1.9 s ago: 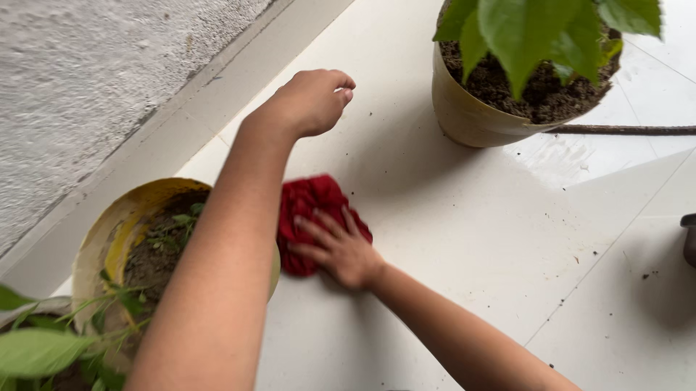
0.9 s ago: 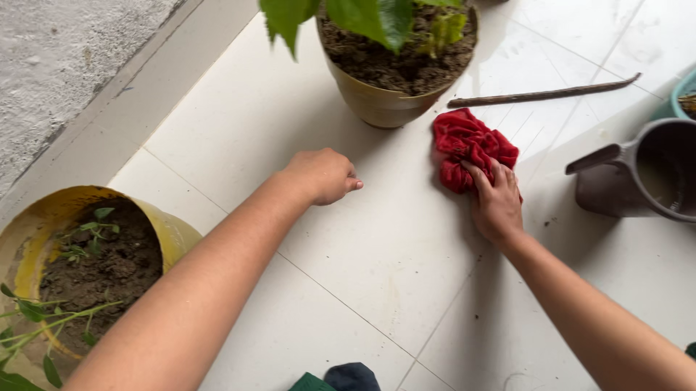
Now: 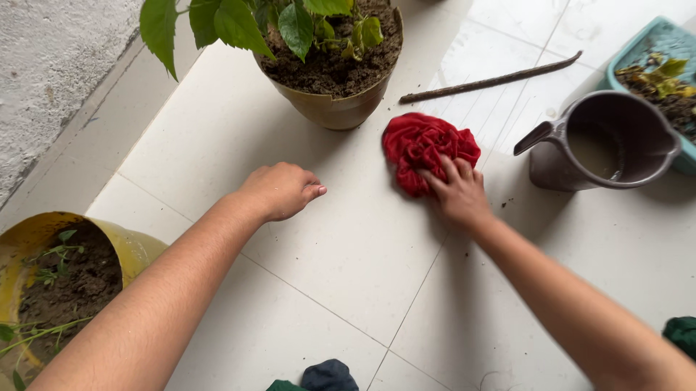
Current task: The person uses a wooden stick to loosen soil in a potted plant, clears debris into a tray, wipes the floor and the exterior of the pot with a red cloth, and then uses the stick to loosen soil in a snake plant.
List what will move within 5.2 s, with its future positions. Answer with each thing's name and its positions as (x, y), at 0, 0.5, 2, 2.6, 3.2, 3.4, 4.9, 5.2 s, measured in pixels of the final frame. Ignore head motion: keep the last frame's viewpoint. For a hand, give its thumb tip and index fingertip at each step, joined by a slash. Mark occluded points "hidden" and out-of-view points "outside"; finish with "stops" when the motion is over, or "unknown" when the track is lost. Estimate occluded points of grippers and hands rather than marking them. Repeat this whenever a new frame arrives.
red cloth: (428, 150) (455, 236) (439, 164) (439, 164) (446, 153) (467, 151) (473, 176) (391, 143)
round tan pot with leafy plant: (329, 63) (329, 63) (257, 136) (194, 156) (165, 203) stops
left hand: (324, 189)/(316, 191) (308, 148)/(303, 163) (205, 164)/(200, 150) (158, 208)/(149, 213) (324, 171)/(321, 162) (320, 167)/(321, 160) (367, 154)/(375, 151) (334, 145)/(343, 143)
right hand: (429, 198)/(420, 171) (484, 294)/(471, 268) (315, 135)/(329, 98) (273, 175)/(278, 119) (423, 186)/(434, 145) (448, 177)/(469, 148) (456, 181)/(485, 164) (404, 196)/(400, 162)

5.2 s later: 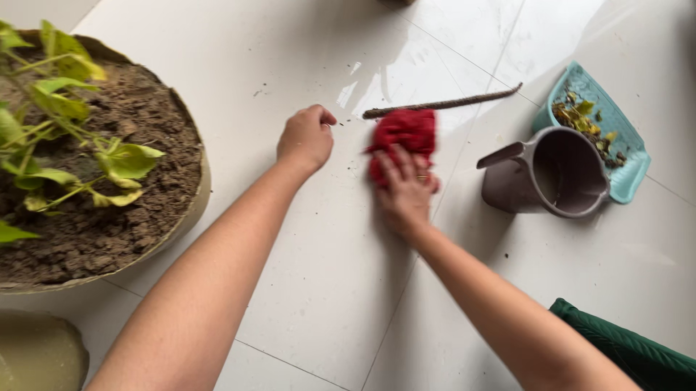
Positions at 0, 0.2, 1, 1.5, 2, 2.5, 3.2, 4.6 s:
red cloth: (403, 143) (366, 152) (498, 229) (376, 151) (394, 97) (316, 87) (296, 115) (281, 223)
wooden stick: (444, 104) (444, 104) (444, 104) (444, 104) (462, 97) (438, 61) stops
left hand: (324, 125)/(332, 124) (328, 122)/(337, 121) (346, 141)/(355, 142) (310, 154)/(320, 155) (275, 194)/(288, 138) (302, 183)/(287, 136) (300, 170)/(302, 166) (294, 140)/(312, 131)
right hand: (381, 190)/(384, 155) (353, 205)/(339, 176) (474, 268)/(484, 238) (368, 185)/(357, 152) (384, 122)/(391, 90) (333, 140)/(312, 109) (318, 162)/(300, 148) (294, 271)/(281, 263)

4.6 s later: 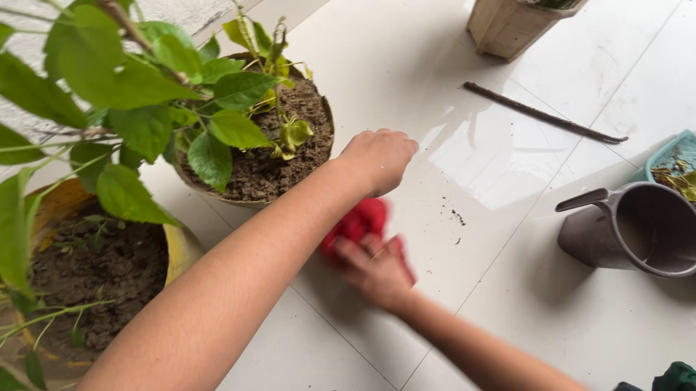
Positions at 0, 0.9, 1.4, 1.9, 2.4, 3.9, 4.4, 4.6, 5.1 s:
red cloth: (363, 231) (274, 346) (399, 179) (480, 163) (439, 167) (613, 248) (533, 191) (530, 185) (529, 210)
left hand: (390, 161)/(405, 156) (248, 260)/(276, 237) (320, 234)/(351, 215) (338, 205)/(369, 195) (346, 196)/(373, 190) (587, 189)/(597, 181) (510, 218)/(505, 220) (502, 211)/(493, 216) (506, 203)/(501, 210)
right hand: (359, 282)/(348, 272) outside (393, 214)/(372, 193) (489, 178)/(483, 156) (383, 198)/(412, 166) (622, 233)/(616, 223) (504, 228)/(499, 192) (497, 208)/(489, 197) (541, 206)/(526, 200)

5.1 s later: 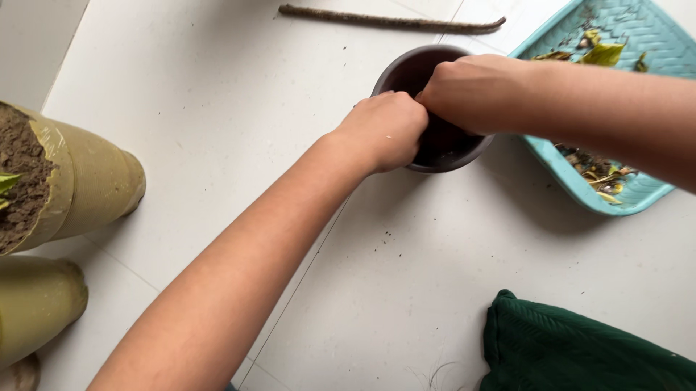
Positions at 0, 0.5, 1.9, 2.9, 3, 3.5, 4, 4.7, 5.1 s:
red cloth: (437, 133) hidden hidden (419, 105) (422, 101) (441, 77) (443, 70) (470, 117) (470, 117)
left hand: (395, 138)/(398, 147) (400, 141)/(404, 150) (420, 286)/(400, 220) (407, 95)/(399, 97) (407, 99)/(412, 94) (424, 85)/(429, 73) (435, 41)/(463, 32) outside outside
right hand: (456, 119)/(439, 116) (429, 122)/(434, 119) (430, 137)/(424, 121) (450, 102)/(444, 109) (448, 100)/(440, 104) (473, 84)/(457, 79) (472, 72)/(469, 56) (451, 38)/outside outside

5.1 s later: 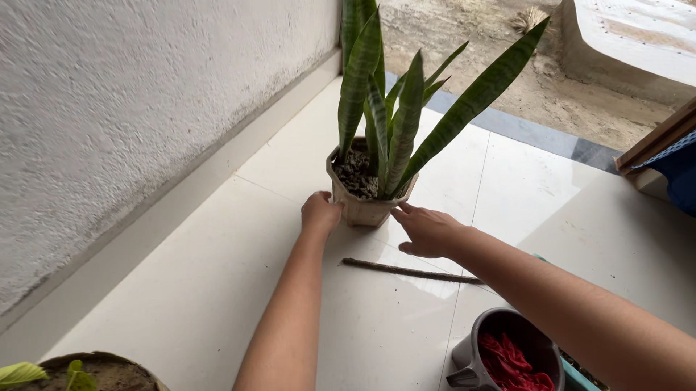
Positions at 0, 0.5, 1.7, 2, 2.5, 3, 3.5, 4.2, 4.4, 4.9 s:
snake plant in beige faceted pot: (371, 182) (373, 177) (343, 256) (349, 262) (347, 241) (339, 232) stops
left hand: (342, 201)/(327, 195) (358, 188)/(346, 194) (347, 288)/(347, 291) (300, 268)/(308, 269) (331, 255)/(334, 261) (343, 245)/(346, 245) (345, 242)/(346, 245) (345, 243)/(345, 246) (345, 242)/(346, 246) (339, 237)/(342, 240)
right hand: (404, 249)/(393, 207) (360, 231)/(359, 197) (375, 303)/(352, 294) (374, 298)/(357, 291) (397, 243)/(378, 251) (364, 248)/(364, 246) (355, 252)/(365, 247) (358, 251)/(358, 244) (357, 250)/(360, 246) (357, 250)/(365, 246)

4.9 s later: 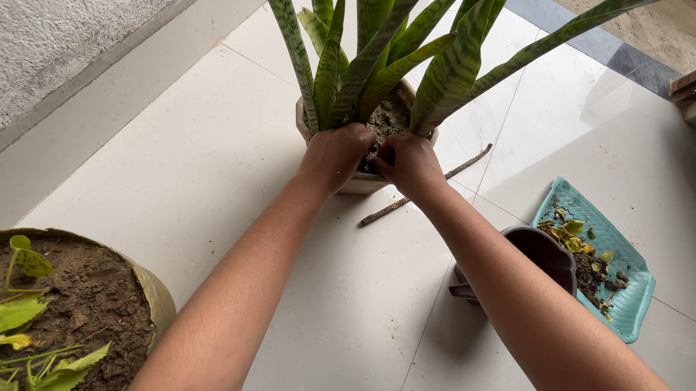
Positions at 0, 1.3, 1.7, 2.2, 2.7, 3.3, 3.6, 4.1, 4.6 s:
small dark plant debris: hidden (377, 143) (422, 171) (513, 197) (590, 220) hidden hidden hidden hidden
left hand: (358, 144)/(361, 148) (359, 147)/(368, 147) (415, 163)/(419, 149) (495, 228)/(500, 227) (423, 161)/(430, 152) (384, 142)/(396, 138) (384, 144)/(395, 141) (385, 145)/(394, 144) (369, 147)/(391, 144)
right hand: (375, 162)/(385, 160) (384, 145)/(385, 139) (450, 160)/(428, 165) (486, 195)/(479, 195) (597, 204)/(588, 206) (424, 136)/(428, 124) (421, 139)/(431, 122) (429, 119)/(433, 123) (442, 172)/(435, 156)

